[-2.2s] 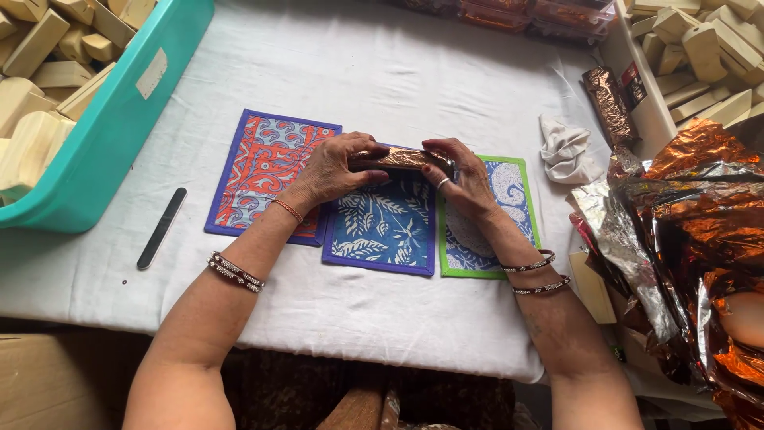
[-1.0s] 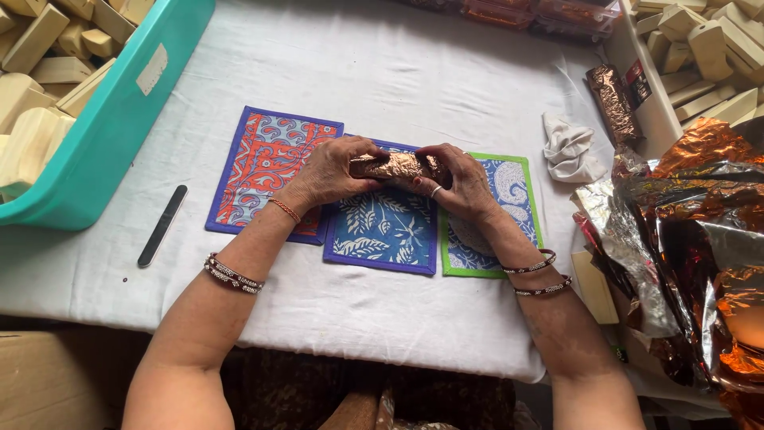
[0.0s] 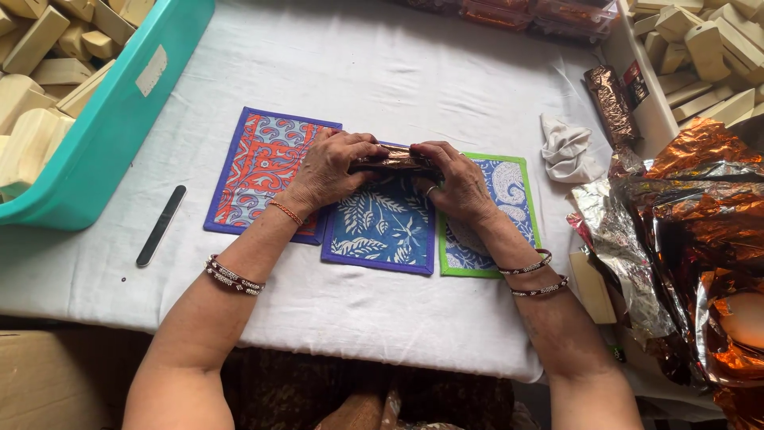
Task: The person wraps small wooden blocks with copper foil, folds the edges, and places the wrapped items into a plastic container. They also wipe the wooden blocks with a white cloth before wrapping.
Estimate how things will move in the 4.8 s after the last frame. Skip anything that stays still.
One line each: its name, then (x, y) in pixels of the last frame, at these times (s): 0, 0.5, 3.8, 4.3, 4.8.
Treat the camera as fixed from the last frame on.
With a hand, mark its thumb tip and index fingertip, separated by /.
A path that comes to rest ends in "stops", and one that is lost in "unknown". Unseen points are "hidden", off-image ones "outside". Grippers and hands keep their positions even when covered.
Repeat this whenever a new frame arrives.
large copper foil roll: (394, 158) (443, 109) (453, 122) (457, 122) (465, 122)
clear plastic hinged container: hidden hidden hidden (33, 191) (398, 106)
left hand: (377, 179)/(385, 155) (369, 159)/(373, 137) unknown
right hand: (413, 185)/(414, 147) (459, 142)/(472, 112) (467, 152)/(482, 124) (471, 152)/(486, 123) (473, 150)/(488, 120)

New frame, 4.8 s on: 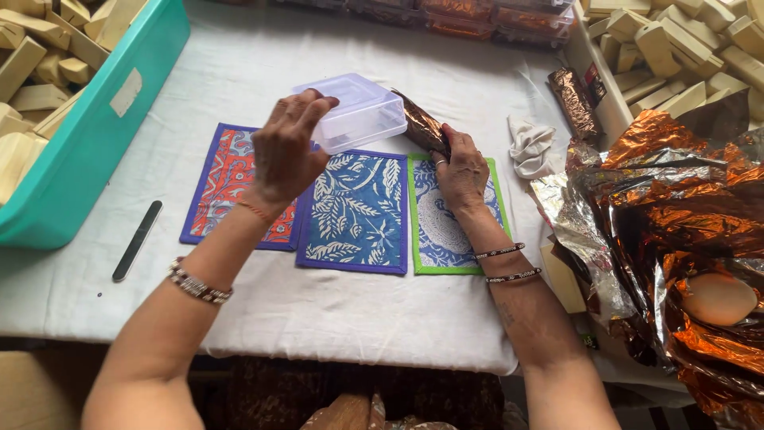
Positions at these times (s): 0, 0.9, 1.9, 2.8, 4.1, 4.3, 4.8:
large copper foil roll: (420, 125) (511, 118) (506, 126) stops
clear plastic hinged container: (351, 112) (379, 129) (376, 133) (382, 124) (383, 134) (374, 137) (393, 139)
left hand: (314, 137)/(332, 105) (394, 193)/(382, 136) (374, 144)/(366, 114) (346, 119)/(317, 96) (358, 136)/(338, 100) (386, 163)/(330, 92) (399, 185)/(348, 95)
right hand: (435, 153)/(447, 124) (513, 148)/(542, 128) (407, 157)/(425, 136) (437, 142)/(460, 113) (389, 170)/(388, 153) (394, 168)/(395, 150) (423, 153)/(436, 124)

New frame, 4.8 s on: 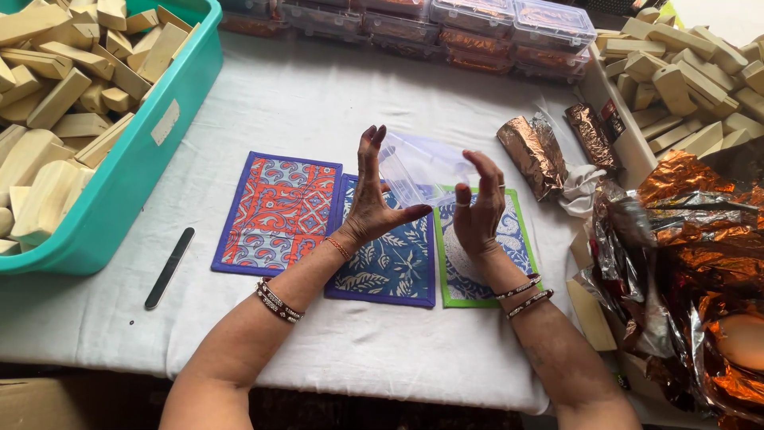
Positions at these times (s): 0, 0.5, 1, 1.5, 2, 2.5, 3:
clear plastic hinged container: (425, 170) (433, 169) (408, 164) (408, 170) (406, 169) (394, 174) (405, 168)
white cloth: (580, 189) (580, 189) (580, 189) (605, 189) (569, 210) (404, 154) (440, 147)
left hand: (430, 214)/(382, 127) (418, 189)/(405, 156) (376, 174)/(371, 136) (368, 171)/(373, 156) (364, 175)/(371, 158) (384, 170)/(370, 141) (387, 174)/(352, 144)
right hand: (455, 183)/(466, 155) (473, 163)/(485, 150) (517, 154)/(517, 135) (564, 190)/(598, 158) (540, 205)/(568, 175) (422, 138)/(425, 132) (447, 152)/(452, 134)

